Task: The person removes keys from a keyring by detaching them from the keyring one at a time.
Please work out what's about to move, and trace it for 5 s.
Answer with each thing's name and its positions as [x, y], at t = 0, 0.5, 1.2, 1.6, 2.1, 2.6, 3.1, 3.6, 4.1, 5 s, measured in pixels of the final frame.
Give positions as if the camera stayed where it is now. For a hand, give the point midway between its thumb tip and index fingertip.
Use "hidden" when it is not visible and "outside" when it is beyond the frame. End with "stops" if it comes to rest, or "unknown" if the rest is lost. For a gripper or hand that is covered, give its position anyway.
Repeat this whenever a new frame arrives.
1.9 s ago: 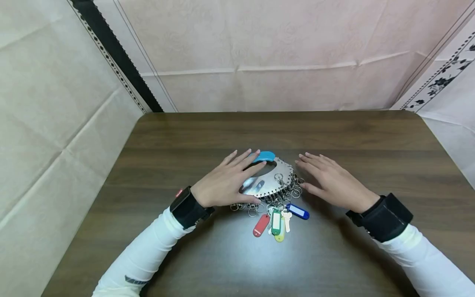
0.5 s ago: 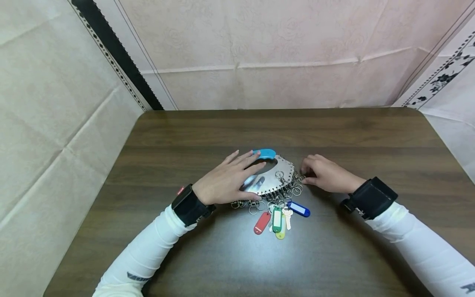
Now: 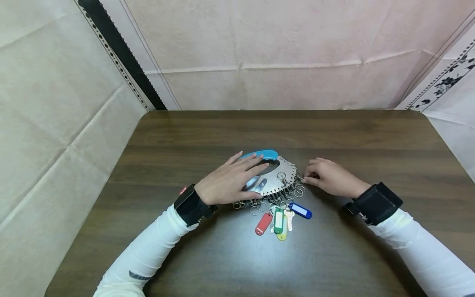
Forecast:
metal key ring disc with blue handle and tagged keys: [271, 178] [271, 179] [272, 179] [272, 177] [271, 174] [271, 172] [271, 170] [275, 170] [275, 168] [282, 168]
right hand: [302, 182] [302, 175] [299, 165] [299, 160] [301, 157] [299, 150] [294, 143] [289, 140] [280, 136] [285, 131]

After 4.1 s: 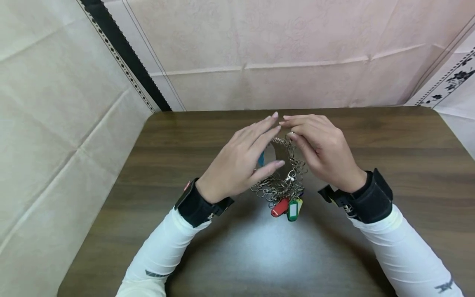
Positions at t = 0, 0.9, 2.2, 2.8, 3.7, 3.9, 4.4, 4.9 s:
metal key ring disc with blue handle and tagged keys: [280, 168] [287, 168] [278, 172] [270, 168] [265, 169] [267, 170] [268, 168] [281, 154]
left hand: [278, 146] [291, 140] [280, 136] [269, 128] [268, 128] [268, 128] [266, 126] [265, 123]
right hand: [285, 136] [290, 130] [288, 143] [299, 150] [278, 162] [278, 164] [279, 161] [295, 148]

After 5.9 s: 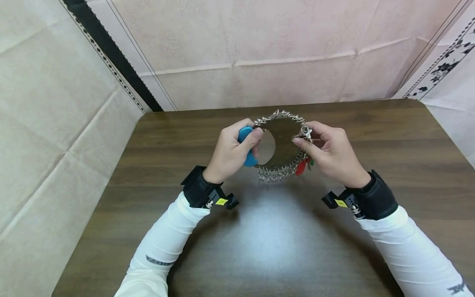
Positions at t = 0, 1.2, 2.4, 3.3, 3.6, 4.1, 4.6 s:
metal key ring disc with blue handle and tagged keys: [278, 144] [252, 138] [258, 144] stops
left hand: [259, 135] [235, 123] [243, 127] stops
right hand: [292, 137] [291, 147] [284, 161] [296, 151] [298, 149] [304, 145] [299, 150]

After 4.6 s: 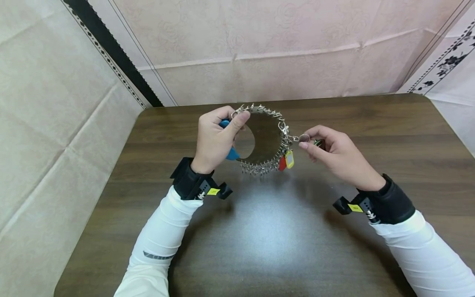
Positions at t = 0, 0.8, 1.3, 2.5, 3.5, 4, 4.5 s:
metal key ring disc with blue handle and tagged keys: [259, 138] [257, 137] [261, 143] [276, 160] [285, 172] [280, 174] [279, 175]
left hand: [242, 122] [241, 119] [247, 123] [263, 132] [268, 150] [279, 152] [279, 152]
right hand: [300, 145] [302, 146] [307, 139] [307, 136] [298, 145] [289, 151] [285, 156]

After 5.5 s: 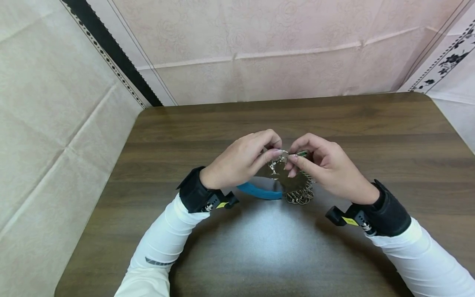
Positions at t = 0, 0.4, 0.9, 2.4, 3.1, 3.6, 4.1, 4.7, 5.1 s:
metal key ring disc with blue handle and tagged keys: [279, 177] [280, 177] [280, 177] [282, 177] [282, 178] [284, 178] [287, 179] [289, 181] [288, 183]
left hand: [279, 152] [280, 155] [283, 157] [281, 152] [282, 152] [284, 157] [286, 156] [294, 158] [292, 156]
right hand: [289, 158] [289, 161] [289, 164] [291, 158] [292, 157] [293, 157] [294, 156] [295, 151] [297, 148]

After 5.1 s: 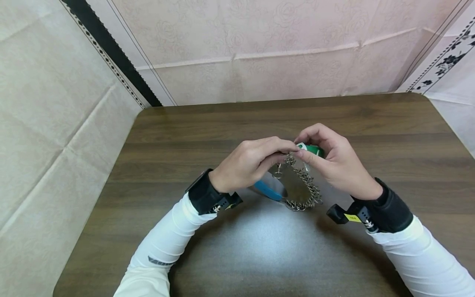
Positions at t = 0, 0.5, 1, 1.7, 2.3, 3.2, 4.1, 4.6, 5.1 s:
left hand: [291, 155] [287, 149] [285, 148] [285, 147] [286, 146] [282, 148] [280, 152] [280, 150] [284, 155]
right hand: [295, 147] [298, 150] [289, 154] stops

